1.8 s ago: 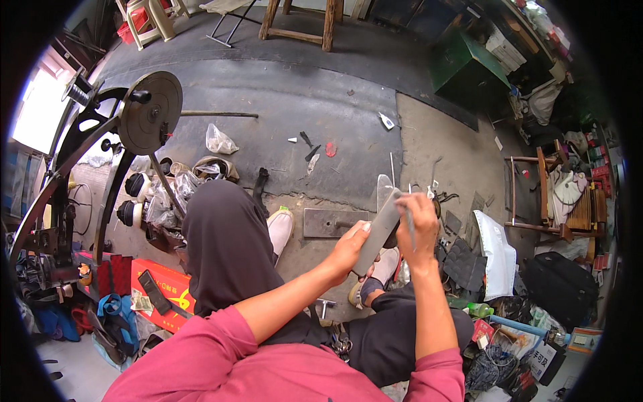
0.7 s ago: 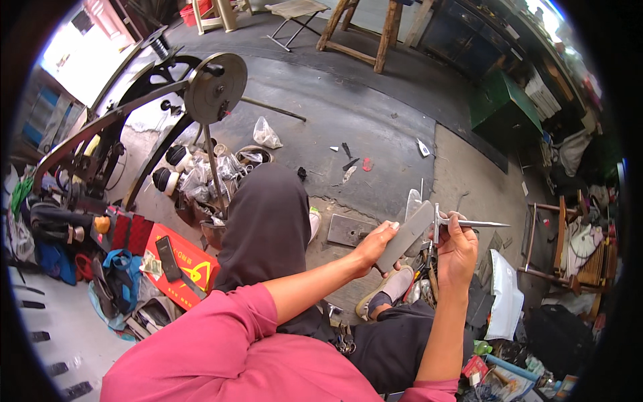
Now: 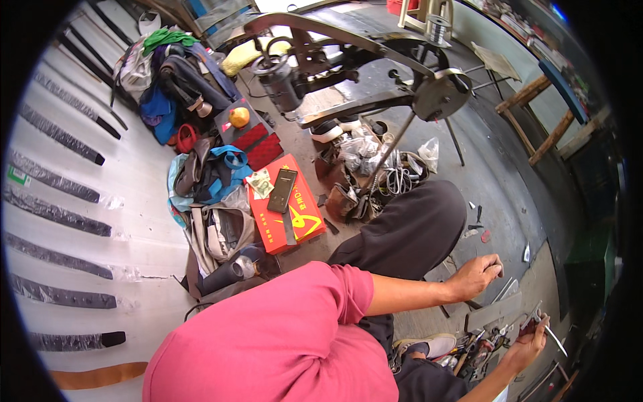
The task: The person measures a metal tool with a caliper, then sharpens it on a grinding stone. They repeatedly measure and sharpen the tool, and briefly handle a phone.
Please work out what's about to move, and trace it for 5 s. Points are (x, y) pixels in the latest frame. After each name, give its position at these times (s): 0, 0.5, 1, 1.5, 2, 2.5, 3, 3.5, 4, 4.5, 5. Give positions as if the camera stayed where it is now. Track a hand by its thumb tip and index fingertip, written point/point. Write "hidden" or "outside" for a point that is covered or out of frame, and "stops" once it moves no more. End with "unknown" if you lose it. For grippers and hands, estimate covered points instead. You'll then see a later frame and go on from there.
metal scissors: (545, 328) (545, 333) (539, 338) (542, 339) (542, 342) (541, 342) (538, 337) (539, 337) (544, 336) (558, 304) (556, 321)
left hand: (501, 267)/(496, 275) (382, 203)/(384, 201) (287, 222)/(278, 206) (298, 228)/(293, 209) (290, 228)/(282, 208) (288, 224)/(282, 207) (358, 205)/(359, 193) (505, 272)/(511, 263) (485, 274)/(492, 268) (480, 271)/(486, 254) (385, 212)/(390, 202)
right hand: (546, 323)/(542, 315) (549, 325)/(541, 320) (545, 331)/(536, 327) (544, 334)/(536, 328) (543, 335)/(538, 328) (542, 334)/(536, 328) (545, 333)/(537, 327) (543, 335)/(538, 328) (549, 335)/(539, 334) (566, 296)/(555, 300) (563, 315)/(557, 312)

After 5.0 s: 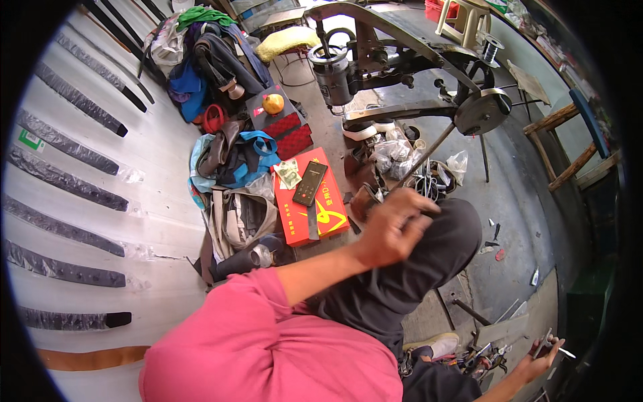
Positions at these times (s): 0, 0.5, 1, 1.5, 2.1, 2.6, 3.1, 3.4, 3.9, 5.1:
metal scissors: (555, 348) (551, 351) (548, 352) (543, 356) stops
black smartphone: (309, 183) (309, 183) (309, 183) (311, 182) (328, 203) (329, 201) (329, 200) (328, 199) (328, 199) (325, 206)
left hand: (419, 220)/(425, 210) (311, 223)/(304, 200) (310, 213)/(299, 195) (312, 206)/(296, 185) (333, 225)/(313, 203) (339, 202)/(323, 178) (336, 201)/(323, 178) (336, 200)/(322, 177) (336, 200)/(323, 178) (324, 238)/(314, 214)
right hand: (562, 342)/(557, 338) (557, 345)/(552, 342) (555, 347)/(547, 345) (550, 351)/(543, 349) (551, 349)/(546, 346) (549, 352)/(544, 348) (547, 350)/(541, 347) (546, 351)/(540, 347) (545, 349)/(540, 345) (550, 347)/(544, 345)

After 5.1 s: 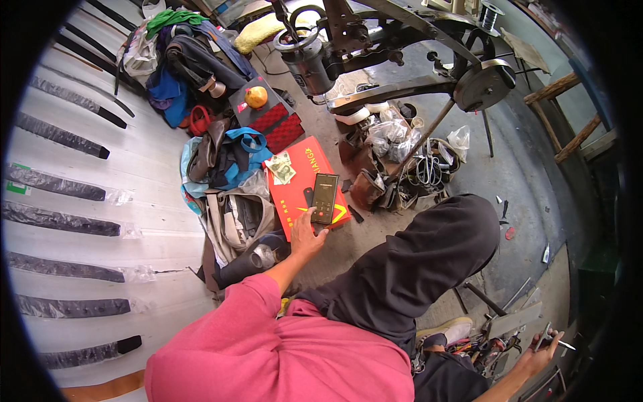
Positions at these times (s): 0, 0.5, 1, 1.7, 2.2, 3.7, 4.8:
metal scissors: (555, 341) (555, 341) (555, 341) (555, 332) (535, 349) (558, 335) (558, 340)
left hand: (325, 231)/(313, 207) (328, 230)/(315, 204) (329, 229)/(319, 205) (488, 194)/(506, 259) (516, 227)/(528, 241) (497, 268)/(497, 274) (494, 276)/(493, 277)
right hand: (562, 334)/(556, 332) (562, 336)/(556, 332) (562, 336)/(556, 332) (558, 328)/(552, 324) (529, 365)/(508, 369) (561, 333)/(561, 323) (561, 340)/(560, 329)

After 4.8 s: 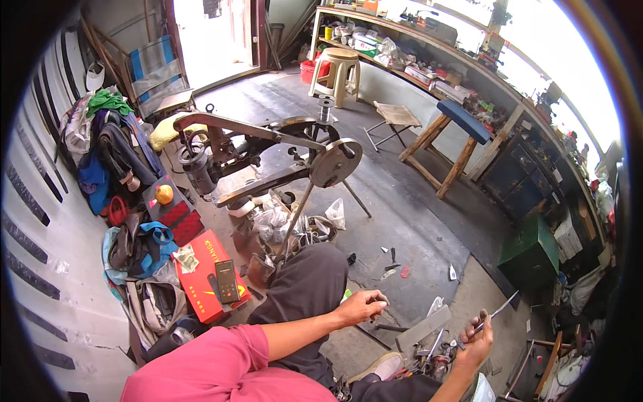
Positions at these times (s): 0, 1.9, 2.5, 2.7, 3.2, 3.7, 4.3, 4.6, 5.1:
metal scissors: (487, 320) (488, 325) (489, 328) (489, 328) (486, 333) stops
right hand: (491, 318)/(484, 311) (491, 323)/(484, 317) (492, 327)/(485, 320) (492, 327)/(485, 320) (485, 331)/(486, 320) (476, 333)/(485, 320) (479, 330)/(485, 323) (483, 329)/(484, 324) (489, 328)/(483, 326)

